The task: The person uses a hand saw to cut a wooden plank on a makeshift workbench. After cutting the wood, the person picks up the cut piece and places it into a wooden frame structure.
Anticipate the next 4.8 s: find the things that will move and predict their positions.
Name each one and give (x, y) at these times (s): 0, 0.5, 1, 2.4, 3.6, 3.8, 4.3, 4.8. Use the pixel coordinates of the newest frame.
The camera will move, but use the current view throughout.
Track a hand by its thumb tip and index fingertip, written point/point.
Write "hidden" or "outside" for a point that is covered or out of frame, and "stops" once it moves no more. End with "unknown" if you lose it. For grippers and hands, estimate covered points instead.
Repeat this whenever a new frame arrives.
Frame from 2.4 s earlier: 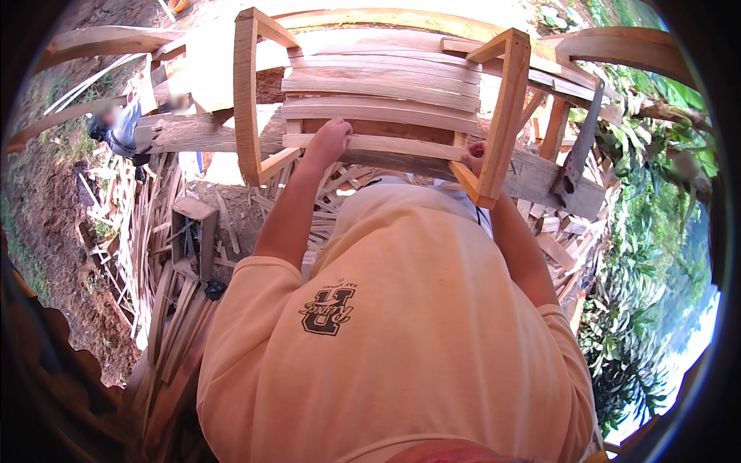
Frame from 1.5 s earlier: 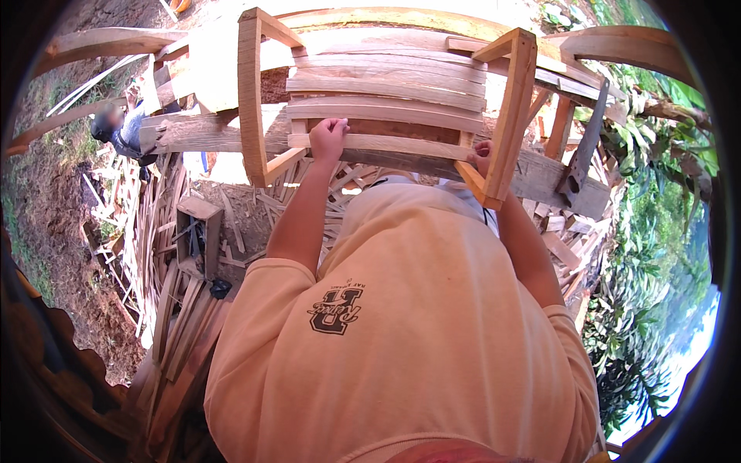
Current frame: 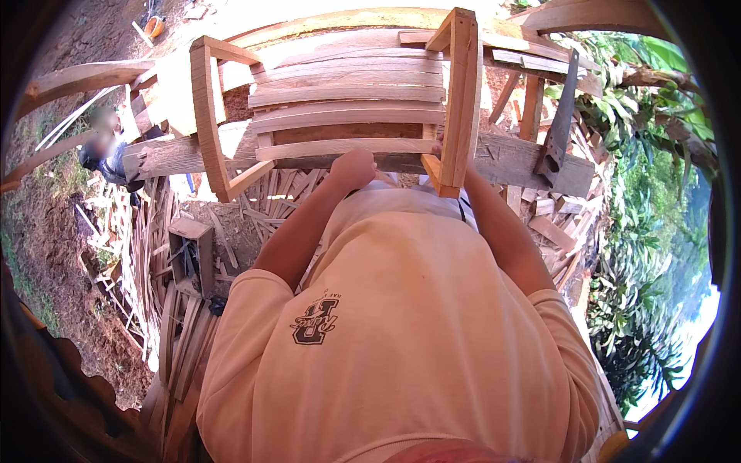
left hand: (370, 166)/(366, 165) (292, 138)/(275, 133) (275, 140)/(268, 143) (270, 152)/(267, 149) (288, 139)/(274, 143) stops
right hand: (440, 140)/(441, 138) (440, 149)/(448, 139) (440, 148)/(443, 143) (432, 150)/(430, 153) (441, 157)/(438, 163) (441, 155)/(436, 160) (441, 146)/(437, 155) (443, 144)/(445, 151)

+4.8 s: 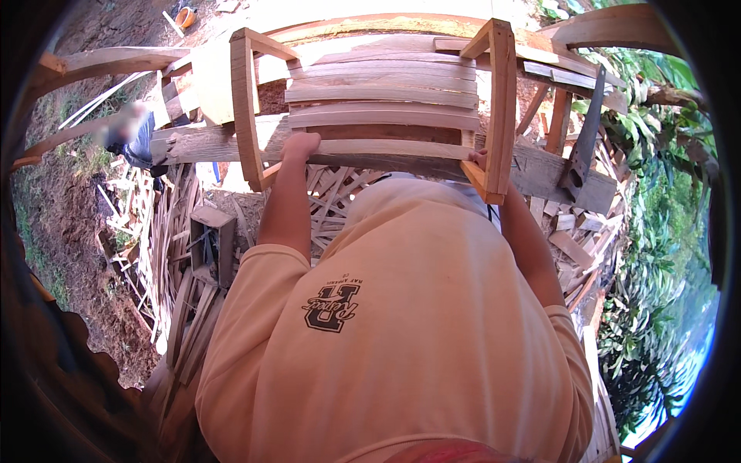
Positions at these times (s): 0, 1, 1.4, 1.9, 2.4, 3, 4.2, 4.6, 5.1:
left hand: (316, 140)/(306, 146) (304, 148)/(299, 147) (307, 147)/(301, 146) (387, 163)/(368, 157) (396, 232)/(393, 233) (430, 208)/(419, 203) (329, 163)/(305, 156) (326, 154)/(305, 144) (331, 153)/(310, 144)
right hand: (471, 151)/(472, 157) (468, 157)/(473, 154) (471, 152)/(471, 158) (500, 153)/(498, 156) (548, 223)/(545, 226) (550, 229)/(548, 232) (529, 208)/(527, 215) (522, 208)/(523, 217) (514, 214)/(516, 222)

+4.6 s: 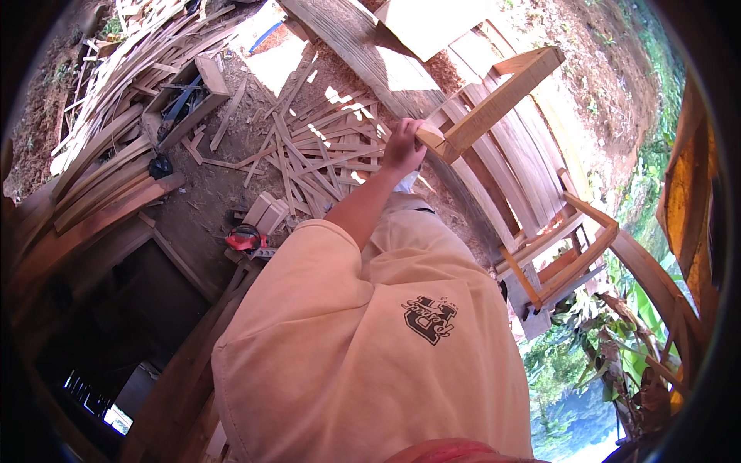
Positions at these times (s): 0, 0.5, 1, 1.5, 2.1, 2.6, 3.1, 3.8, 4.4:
left hand: (424, 146)/(422, 123) (427, 149)/(424, 125) (413, 139)/(412, 127) (384, 137)/(377, 126) (382, 224)/(368, 221) (333, 256)/(322, 253) (331, 258)/(321, 256) (325, 266)/(316, 265) (330, 259)/(322, 257)
right hand: (492, 301)/(486, 305) (486, 301)/(480, 306) (474, 299)/(468, 302) (485, 287)/(480, 289) (501, 264)/(502, 269) (483, 247)/(490, 252) (483, 249)/(490, 253) (505, 248)/(506, 248) (525, 272)/(525, 271)

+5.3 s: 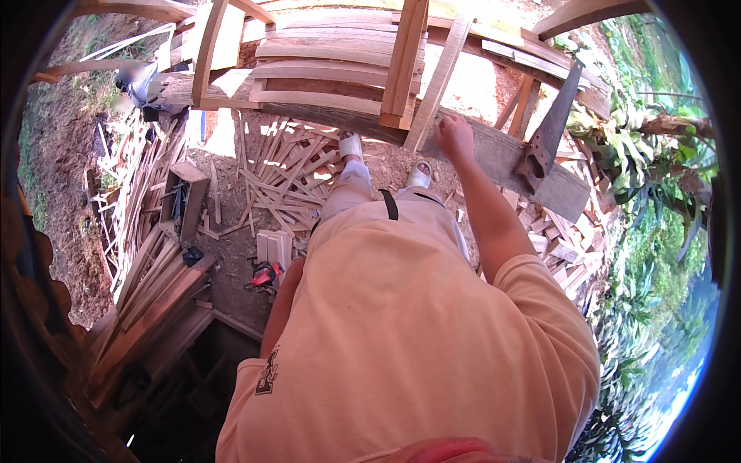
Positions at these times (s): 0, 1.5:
right hand: (440, 125)/(443, 124) (471, 231)/(473, 237)

